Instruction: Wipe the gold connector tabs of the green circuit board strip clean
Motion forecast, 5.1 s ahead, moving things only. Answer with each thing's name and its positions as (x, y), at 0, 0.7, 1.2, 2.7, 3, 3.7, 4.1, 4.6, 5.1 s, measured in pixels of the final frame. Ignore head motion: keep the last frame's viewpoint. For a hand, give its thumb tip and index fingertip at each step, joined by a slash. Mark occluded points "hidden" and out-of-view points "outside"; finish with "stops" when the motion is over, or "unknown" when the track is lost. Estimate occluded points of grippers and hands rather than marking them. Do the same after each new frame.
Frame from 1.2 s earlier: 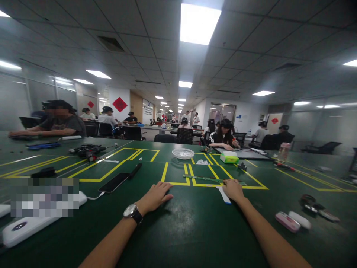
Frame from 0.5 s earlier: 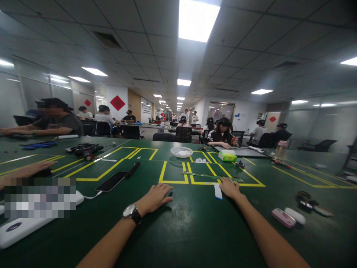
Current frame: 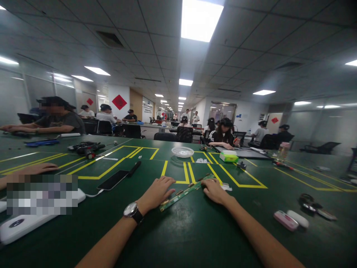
green circuit board strip: (187, 191) (167, 221) (166, 222) (166, 223) (166, 223) (167, 219) (194, 184) (209, 177) (210, 177)
white ribbon cable with blue tip: (225, 188) (220, 197) (186, 194) (181, 209) (182, 209) (185, 212) (219, 195) (219, 194) (219, 192)
left hand: (175, 190)/(177, 183) (172, 208)/(173, 190) (172, 207)/(173, 189) (172, 206)/(173, 190) (172, 206)/(174, 190) (172, 202)/(175, 185) (173, 200)/(176, 186) (175, 205)/(177, 189) (175, 206)/(177, 191)
right hand: (206, 189)/(201, 186) (215, 181)/(216, 180) (191, 198)/(185, 196) (185, 204)/(175, 204) (185, 203)/(173, 204) (183, 204)/(171, 203) (216, 185)/(212, 183) (220, 182)/(222, 183) (220, 183)/(220, 183)

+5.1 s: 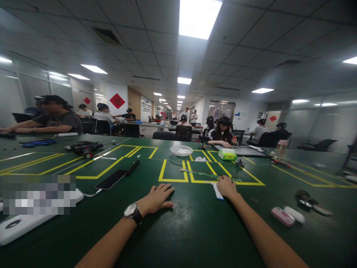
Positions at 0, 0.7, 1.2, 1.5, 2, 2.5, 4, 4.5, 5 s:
green circuit board strip: (209, 175) (180, 190) (168, 220) (166, 219) (165, 220) (165, 221) (165, 219) (166, 220) (194, 181)
white ribbon cable with blue tip: (218, 191) (218, 191) (218, 191) (216, 193) (191, 194) (184, 202) (180, 207) (183, 212) (217, 194)
left hand: (174, 204)/(176, 189) (175, 193)/(178, 183) (173, 206)/(176, 191) (171, 204)/(171, 187) (170, 204)/(169, 186) (169, 205)/(169, 187) (170, 204)/(171, 187) (172, 201)/(174, 184) (173, 198)/(176, 184)
right hand: (219, 181)/(219, 181) (198, 188)/(192, 186) (182, 200)/(175, 195) (213, 180)/(215, 178) (194, 193)/(188, 192) (184, 199)/(181, 198) (179, 203)/(170, 199) (183, 202)/(171, 203) (214, 181)/(212, 180)

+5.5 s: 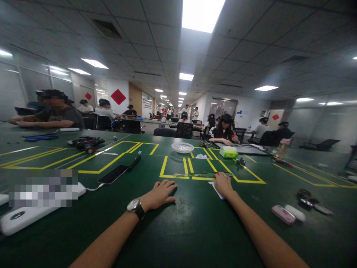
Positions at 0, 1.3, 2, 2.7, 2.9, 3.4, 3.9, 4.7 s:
green circuit board strip: (200, 176) (166, 215) stops
white ribbon cable with blue tip: (218, 191) (222, 191) (183, 189) (180, 201) stops
left hand: (176, 199)/(179, 186) (174, 200)/(178, 184) (172, 199)/(173, 183) stops
right hand: (217, 179)/(214, 177) (187, 194)/(179, 191) (187, 193)/(183, 190) (180, 202)/(174, 196) stops

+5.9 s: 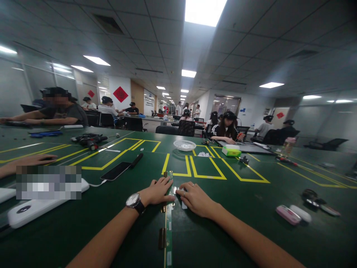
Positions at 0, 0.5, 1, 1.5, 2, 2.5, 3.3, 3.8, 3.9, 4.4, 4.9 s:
green circuit board strip: hidden (169, 213) (167, 214) (168, 214) (167, 213) (167, 212) (169, 211) (202, 171) stops
white ribbon cable with blue tip: (183, 202) (184, 203) (186, 203) (186, 203) (185, 203) (186, 204) (189, 204) (219, 188) stops
right hand: (182, 198)/(176, 193) (182, 199)/(176, 194) (183, 198)/(175, 193) (183, 197)/(173, 192) (183, 197)/(173, 192) (183, 197)/(174, 193) (183, 196)/(174, 192) (219, 177)/(216, 176) stops

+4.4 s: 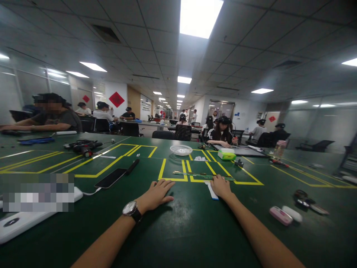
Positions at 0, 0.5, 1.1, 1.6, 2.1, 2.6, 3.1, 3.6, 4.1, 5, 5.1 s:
green circuit board strip: (200, 175) (200, 175) (193, 181) (160, 216) (159, 216) (157, 217) (162, 219) (162, 218) (162, 218) hidden hidden
white ribbon cable with blue tip: (213, 191) (213, 191) (213, 191) (213, 191) (206, 186) (193, 187) (181, 193) (175, 202) stops
right hand: (211, 180)/(213, 179) (212, 180)/(212, 177) (205, 181)/(206, 183) (174, 214)/(165, 205) (206, 184)/(205, 185) (196, 188)/(195, 187) (186, 194)/(182, 192) (179, 201)/(173, 195) (179, 202)/(173, 198) stops

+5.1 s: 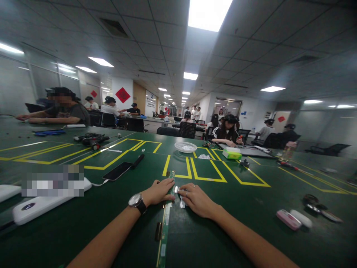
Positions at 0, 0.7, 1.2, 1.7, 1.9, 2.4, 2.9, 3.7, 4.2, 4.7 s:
green circuit board strip: hidden (166, 213) (166, 212) (167, 212) (167, 212) (171, 210) (198, 178) (198, 176) (179, 201) (170, 210)
white ribbon cable with blue tip: (182, 200) (183, 201) (183, 200) (184, 202) (184, 203) (189, 206) (219, 190) (219, 191) (222, 191) (212, 184)
right hand: (183, 198)/(177, 194) (184, 198)/(175, 192) (185, 198)/(175, 192) (185, 200)/(174, 195) (185, 199)/(176, 196) (187, 198)/(175, 195) (219, 181)/(215, 179) (217, 182)/(213, 176) (194, 198)/(184, 192) (212, 181)/(212, 182)

